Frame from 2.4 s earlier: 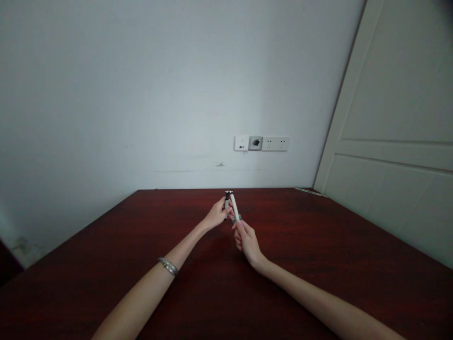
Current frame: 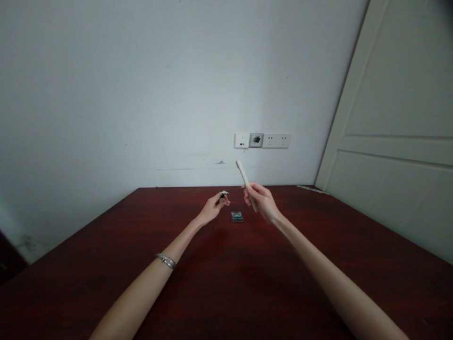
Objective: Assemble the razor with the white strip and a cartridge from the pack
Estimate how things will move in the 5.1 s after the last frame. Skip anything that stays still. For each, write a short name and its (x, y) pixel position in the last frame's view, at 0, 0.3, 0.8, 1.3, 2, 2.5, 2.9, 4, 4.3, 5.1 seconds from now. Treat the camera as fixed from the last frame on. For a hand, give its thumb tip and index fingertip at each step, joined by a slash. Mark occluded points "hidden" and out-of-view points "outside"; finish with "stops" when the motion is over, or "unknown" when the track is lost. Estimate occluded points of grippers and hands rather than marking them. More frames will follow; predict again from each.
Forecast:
gray and black razor handle: (222, 197) (222, 199) (221, 200) (222, 201) (221, 202) (221, 202) (221, 202) (221, 202) (220, 202) (221, 207)
white toothbrush: (248, 186) (250, 196) (251, 198) (250, 199) (242, 199) (242, 200) (249, 199) (246, 198) (247, 200) (239, 191)
right hand: (248, 188)/(243, 190) (250, 193)/(251, 202) (248, 196)/(252, 204) (247, 198)/(251, 205) (241, 198)/(245, 205) (240, 199)/(244, 206) (246, 198)/(250, 205) (244, 198)/(246, 204) (245, 199)/(248, 206) (235, 191)/(240, 198)

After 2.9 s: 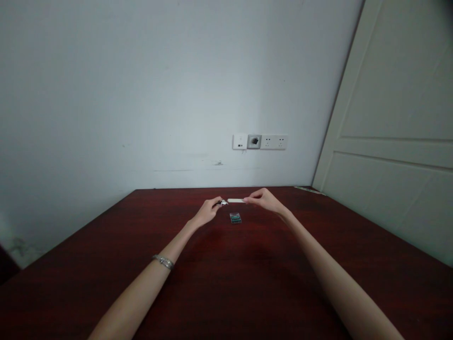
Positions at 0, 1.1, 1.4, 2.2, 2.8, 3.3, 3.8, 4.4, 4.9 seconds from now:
white toothbrush: (248, 200) (245, 200) (246, 201) (238, 193) (237, 192) (237, 192) stops
left hand: (223, 205)/(225, 206) (222, 205)/(225, 205) (224, 205)/(225, 206) (226, 209)/(225, 210) (228, 210)/(226, 212) stops
right hand: (245, 200)/(248, 206) (242, 199)/(245, 206) (243, 200)/(246, 207) (234, 193)/(239, 199) (235, 191)/(240, 197) (235, 191)/(240, 197) (237, 190)/(241, 197) stops

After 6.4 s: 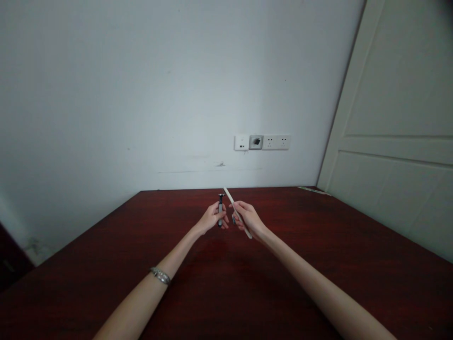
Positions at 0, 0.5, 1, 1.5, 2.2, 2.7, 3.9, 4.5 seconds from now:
white toothbrush: (237, 212) (232, 218) (233, 218) (231, 219) (231, 218) (225, 222) (235, 213) (236, 213)
right hand: (233, 203)/(231, 208) (229, 210)/(229, 216) (230, 211)/(230, 218) (229, 211)/(229, 218) (228, 212)/(228, 219) (225, 216)/(223, 223) (234, 209)/(243, 219) (233, 207)/(229, 198)

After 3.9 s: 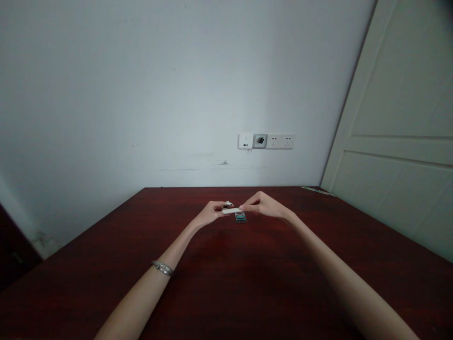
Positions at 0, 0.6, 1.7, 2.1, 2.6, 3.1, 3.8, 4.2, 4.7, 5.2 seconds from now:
white toothbrush: (243, 210) (243, 210) (242, 202) (244, 202) (243, 193) (243, 189) (244, 191) (254, 192) (243, 206) (244, 201)
right hand: (242, 205)/(251, 216) (240, 204)/(236, 195) (241, 201)/(237, 192) (242, 200)/(239, 191) (241, 192)/(236, 189) (242, 189)/(238, 187) (242, 190)/(237, 188) (251, 192)/(246, 187) (245, 206)/(236, 202) (246, 203)/(236, 198)

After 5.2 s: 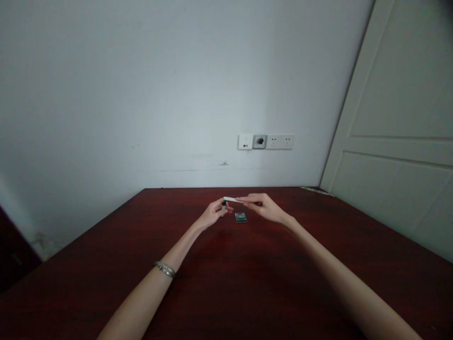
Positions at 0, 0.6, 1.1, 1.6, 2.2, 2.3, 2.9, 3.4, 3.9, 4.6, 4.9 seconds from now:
gray and black razor handle: (224, 206) (225, 207) (226, 207) (226, 207) (226, 208) (226, 207) (227, 208) (218, 202) (216, 201) (219, 203) (220, 205)
white toothbrush: (243, 202) (243, 205) (245, 209) (240, 212) (238, 218) (239, 216) (236, 218) (248, 206) (247, 232) stops
left hand: (230, 210)/(230, 205) (231, 211)/(229, 207) (234, 210)/(231, 207) (234, 209)/(231, 206) (234, 210)/(231, 207) (234, 210)/(231, 207) (234, 210)/(231, 207) (224, 204)/(222, 201) (222, 202)/(220, 198) (225, 205)/(224, 202) (226, 206)/(225, 203)
right hand: (245, 204)/(235, 199) (244, 205)/(234, 201) (241, 202)/(239, 206) (236, 206)/(235, 210) (236, 208)/(235, 212) (236, 208)/(234, 212) (234, 210)/(232, 215) (246, 205)/(243, 204) (246, 232)/(242, 234) (244, 234)/(241, 235) (246, 232)/(242, 230)

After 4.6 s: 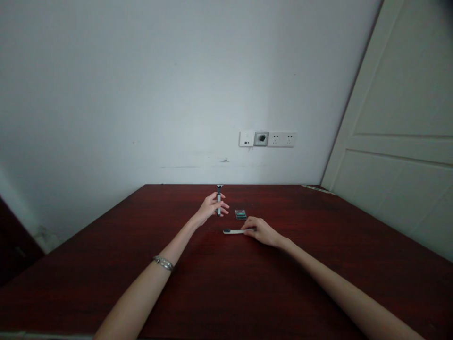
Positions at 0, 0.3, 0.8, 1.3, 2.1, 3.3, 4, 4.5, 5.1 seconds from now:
teal razor cartridge: hidden hidden hidden hidden (239, 214) (235, 201) (234, 200) stops
right hand: (244, 232)/(240, 232) (245, 229)/(241, 227) (243, 210)/(240, 211) (241, 212)/(240, 214) (241, 214)/(240, 215) (238, 201)/(237, 203) (238, 204)/(237, 200) (238, 201)/(234, 197) (237, 200)/(234, 197)

